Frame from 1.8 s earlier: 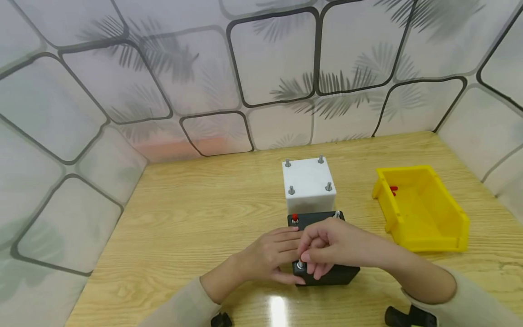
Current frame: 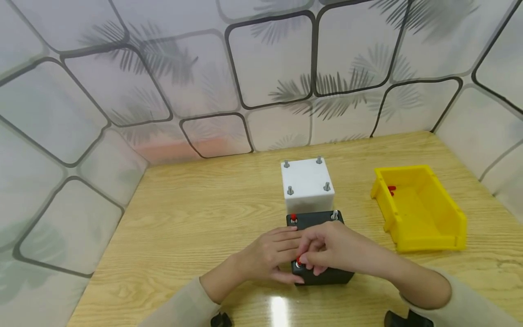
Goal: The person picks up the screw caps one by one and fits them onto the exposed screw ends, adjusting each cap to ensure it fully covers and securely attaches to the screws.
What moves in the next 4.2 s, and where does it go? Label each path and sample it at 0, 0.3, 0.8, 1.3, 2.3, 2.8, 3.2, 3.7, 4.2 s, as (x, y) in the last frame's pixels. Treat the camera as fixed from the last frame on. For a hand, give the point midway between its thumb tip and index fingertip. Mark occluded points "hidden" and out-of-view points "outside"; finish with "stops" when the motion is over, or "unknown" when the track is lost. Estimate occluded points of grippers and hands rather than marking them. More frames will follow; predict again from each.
right hand: (301, 259) (305, 253) (316, 241) (337, 225) (363, 209) (376, 203) (386, 196) (393, 185) (394, 184)

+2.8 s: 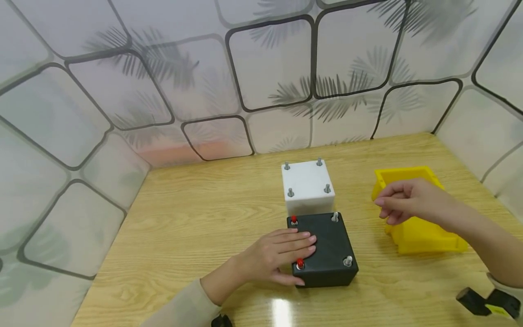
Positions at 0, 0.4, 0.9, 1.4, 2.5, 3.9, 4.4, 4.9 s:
right hand: (376, 204) (386, 197) (393, 186) (394, 185) (390, 194) unknown

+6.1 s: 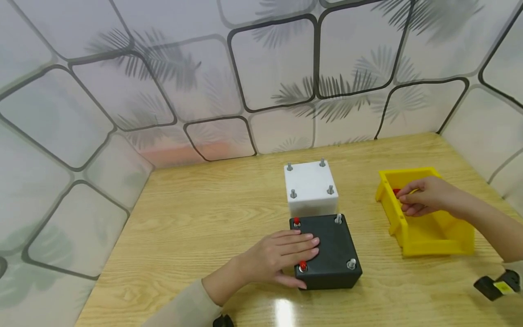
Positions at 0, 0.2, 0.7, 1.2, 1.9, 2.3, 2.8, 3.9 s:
red screw cap: hidden hidden hidden hidden (391, 208) (382, 205) (372, 203) (346, 208)
right hand: (398, 200) (399, 200) (399, 203) (399, 203) (391, 205) (382, 203) (373, 201) (345, 206)

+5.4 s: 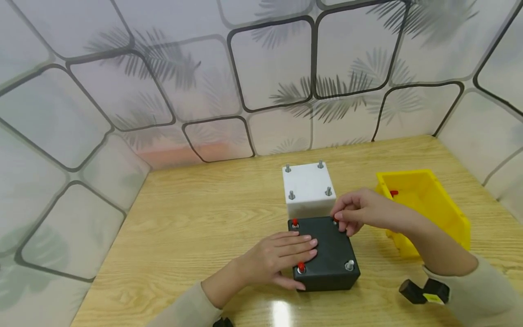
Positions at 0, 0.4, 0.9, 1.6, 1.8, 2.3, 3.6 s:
right hand: (333, 218) (334, 217) (331, 213) (336, 206) (340, 203) (358, 197) (397, 192)

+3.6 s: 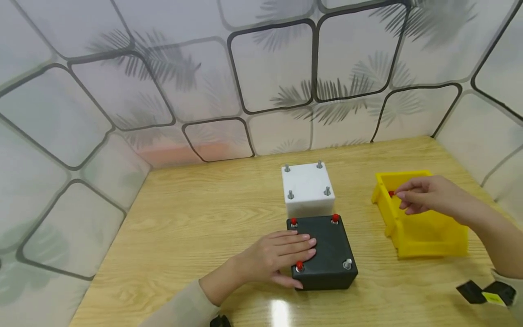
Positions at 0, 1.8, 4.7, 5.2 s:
right hand: (397, 195) (384, 196) unknown

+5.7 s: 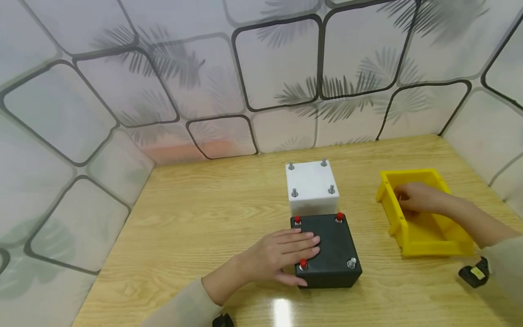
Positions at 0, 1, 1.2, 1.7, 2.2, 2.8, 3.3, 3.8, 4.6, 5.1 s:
red screw cap: hidden hidden hidden (404, 203) (408, 196) (411, 197) (405, 204) (397, 216) (384, 229) (375, 238)
right hand: (394, 204) (397, 210) (397, 208) (400, 200) (405, 194) (410, 194) (405, 202) (398, 214) (385, 226) (376, 236)

